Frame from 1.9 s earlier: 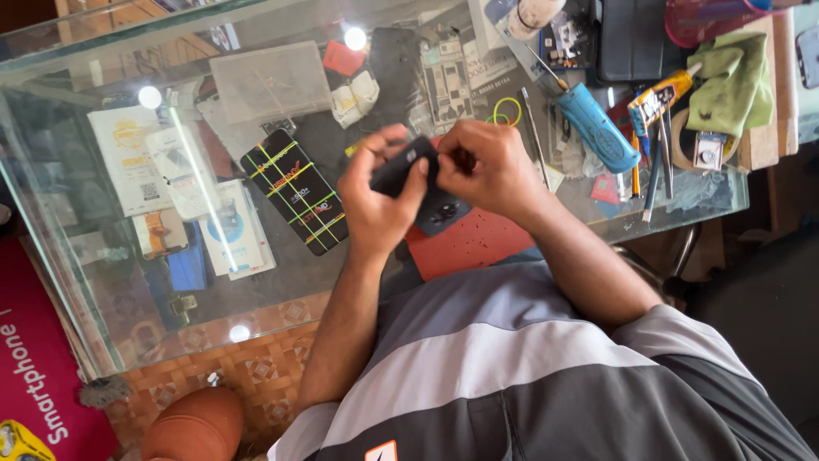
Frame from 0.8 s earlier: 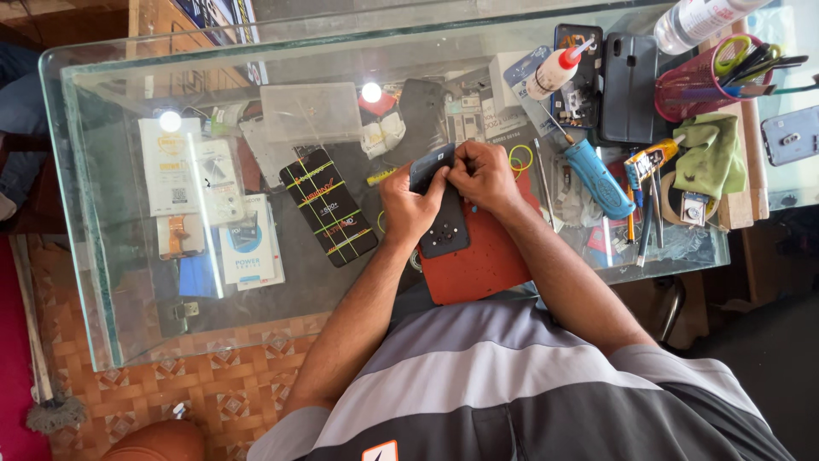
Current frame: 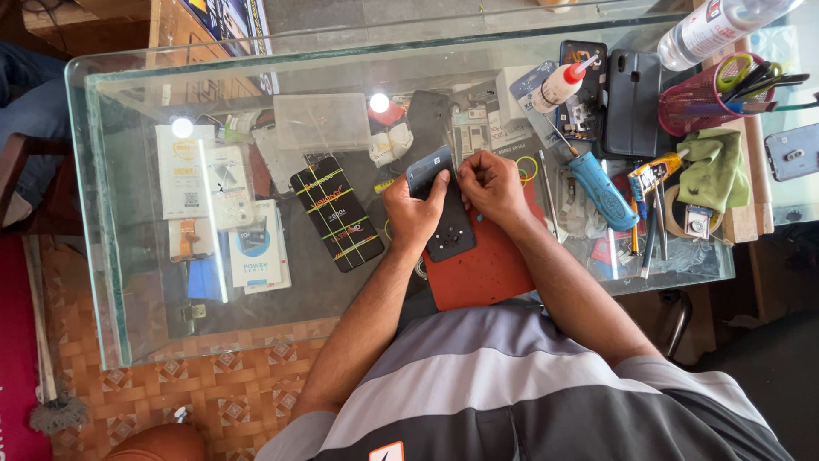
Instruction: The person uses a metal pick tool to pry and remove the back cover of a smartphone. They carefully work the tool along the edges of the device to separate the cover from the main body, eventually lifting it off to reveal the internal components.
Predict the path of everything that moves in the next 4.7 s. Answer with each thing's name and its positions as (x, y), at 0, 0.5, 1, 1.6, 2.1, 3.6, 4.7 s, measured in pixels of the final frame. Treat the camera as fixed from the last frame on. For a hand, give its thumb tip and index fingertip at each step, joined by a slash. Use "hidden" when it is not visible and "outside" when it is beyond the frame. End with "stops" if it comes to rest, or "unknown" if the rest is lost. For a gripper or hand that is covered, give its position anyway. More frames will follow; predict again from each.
left hand: (445, 172)/(439, 164) (444, 171)/(438, 165) (456, 180)/(448, 178) (451, 173)/(447, 166) (452, 175)/(447, 167) (444, 171)/(438, 164) (438, 167)/(433, 164)
right hand: (462, 171)/(464, 176) (466, 174)/(463, 173) (465, 179)/(471, 183) (463, 176)/(467, 180) (464, 180)/(470, 185) (476, 185)/(480, 186) (481, 182)/(484, 187)

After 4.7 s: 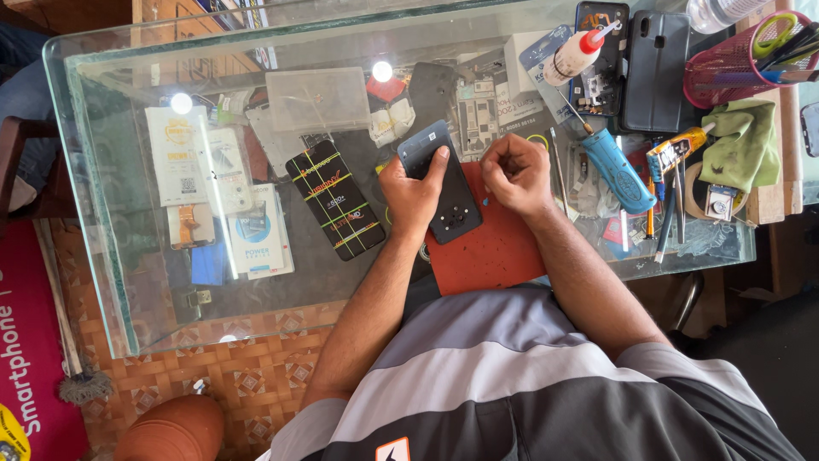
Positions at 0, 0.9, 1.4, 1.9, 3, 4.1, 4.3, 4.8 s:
dark blue smartphone back cover: (440, 183) (451, 188) (447, 185) (443, 184) (444, 175) (450, 178) (446, 174) (457, 174)
left hand: (442, 148)/(437, 144) (460, 157)/(452, 149) (452, 156)/(445, 152) (444, 153)/(437, 149) (457, 158)/(454, 153) (463, 158)/(457, 153) (458, 153)/(453, 150) (466, 152)/(461, 146)
right hand: (488, 163)/(491, 168) (475, 166)/(481, 165) (470, 163)/(483, 166) (471, 167)/(483, 168) (477, 160)/(479, 160) (477, 165)/(477, 165) (477, 165)/(474, 164) (483, 159)/(479, 160)

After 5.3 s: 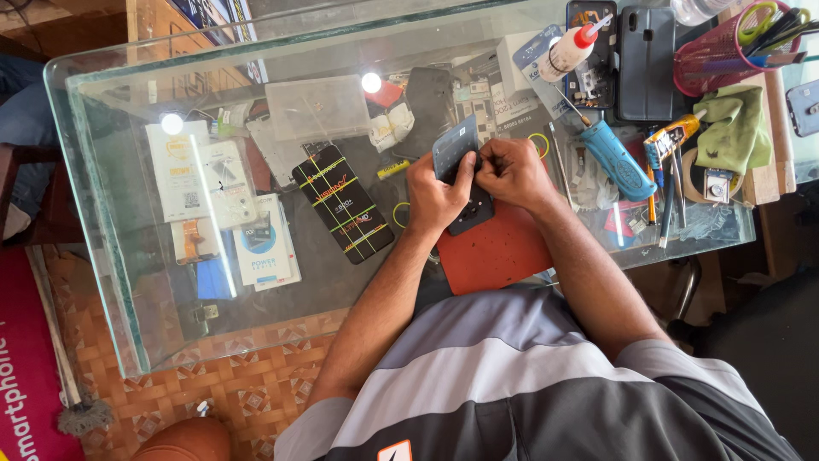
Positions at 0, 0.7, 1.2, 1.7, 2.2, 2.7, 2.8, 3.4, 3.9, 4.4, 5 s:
dark blue smartphone back cover: (463, 177) (454, 175) (457, 176) (453, 172) (453, 173) (453, 172) (452, 172) (454, 175) (442, 167) stops
left hand: (472, 153)/(468, 149) (460, 151)/(456, 146) (464, 154)/(460, 147) (460, 149)/(454, 146) (462, 152)/(457, 147) (459, 150)/(455, 146) (459, 150)/(455, 146) (466, 155)/(460, 149) (452, 148)/(449, 146) stops
right hand: (482, 164)/(485, 167) (477, 166)/(475, 168) (480, 168)/(484, 173) (473, 165)/(475, 165) (480, 162)/(484, 162) (494, 148)/(493, 152) (482, 154)/(482, 156) (478, 157)/(484, 156) (485, 149)/(492, 160) (477, 169)/(480, 165) (475, 169)/(477, 168)

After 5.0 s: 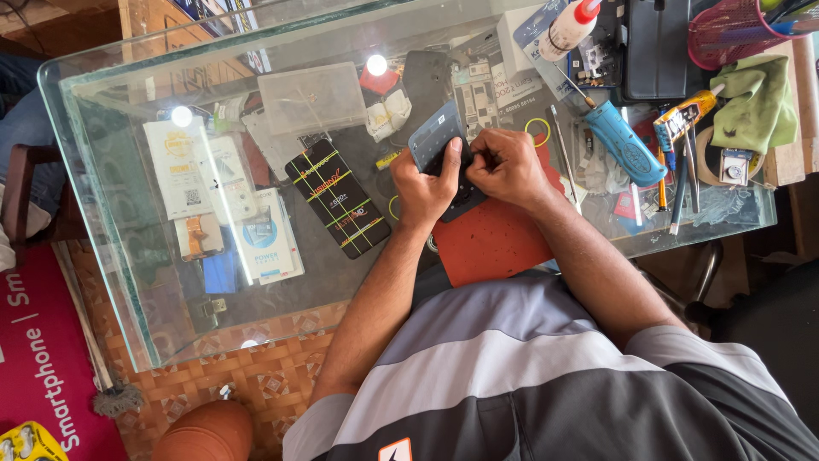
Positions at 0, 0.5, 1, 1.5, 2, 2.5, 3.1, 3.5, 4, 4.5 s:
dark blue smartphone back cover: (445, 163) (442, 160) (441, 159) (438, 158) (434, 152) (439, 152) (437, 149) (439, 150) (440, 155) (434, 148)
right hand: (479, 158)/(480, 156) (478, 157)/(479, 155) (476, 160)/(477, 157) (473, 162)/(476, 157) (475, 158)/(472, 153) (470, 156)/(473, 152) (474, 147)/(479, 149) (471, 151)/(474, 150) (490, 131)/(486, 147) (469, 149)/(475, 148)

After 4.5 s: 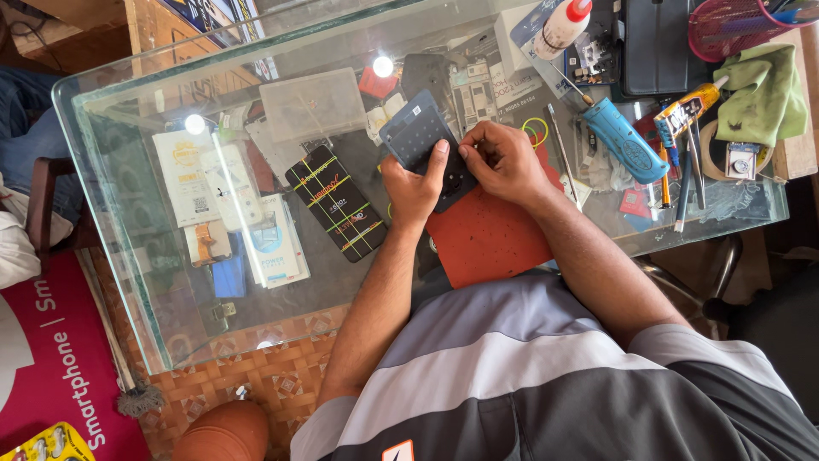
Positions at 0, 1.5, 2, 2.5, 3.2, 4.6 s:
left hand: (442, 142)/(438, 141) (441, 150)/(436, 148) (449, 150)/(441, 145) (456, 149)/(452, 149) (449, 146)/(446, 147) (457, 150)/(453, 146)

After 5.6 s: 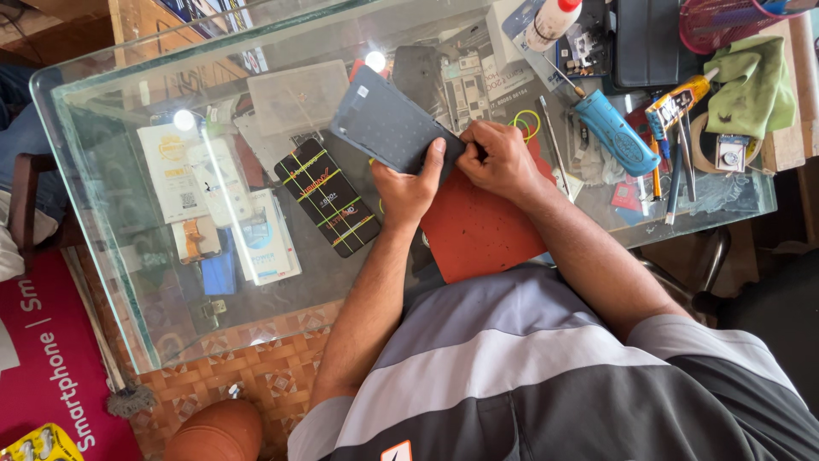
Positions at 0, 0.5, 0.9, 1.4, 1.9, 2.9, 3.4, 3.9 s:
dark blue smartphone back cover: (397, 128) (406, 136) (403, 141) (401, 142) (403, 141) (376, 132) (380, 126) (389, 91)
left hand: (439, 140)/(434, 139) (441, 140)/(435, 137) (439, 143)/(436, 136) (444, 146)/(439, 138) (442, 139)/(434, 134) (419, 134)/(413, 132) (407, 144)/(383, 120) (413, 127)/(379, 100)
right hand: (468, 143)/(467, 141) (463, 137)/(469, 137) (463, 141)/(473, 136) (465, 140)/(474, 134) (468, 137)/(474, 128) (482, 127)/(486, 130) (479, 124)/(481, 118) (480, 117)/(482, 139)

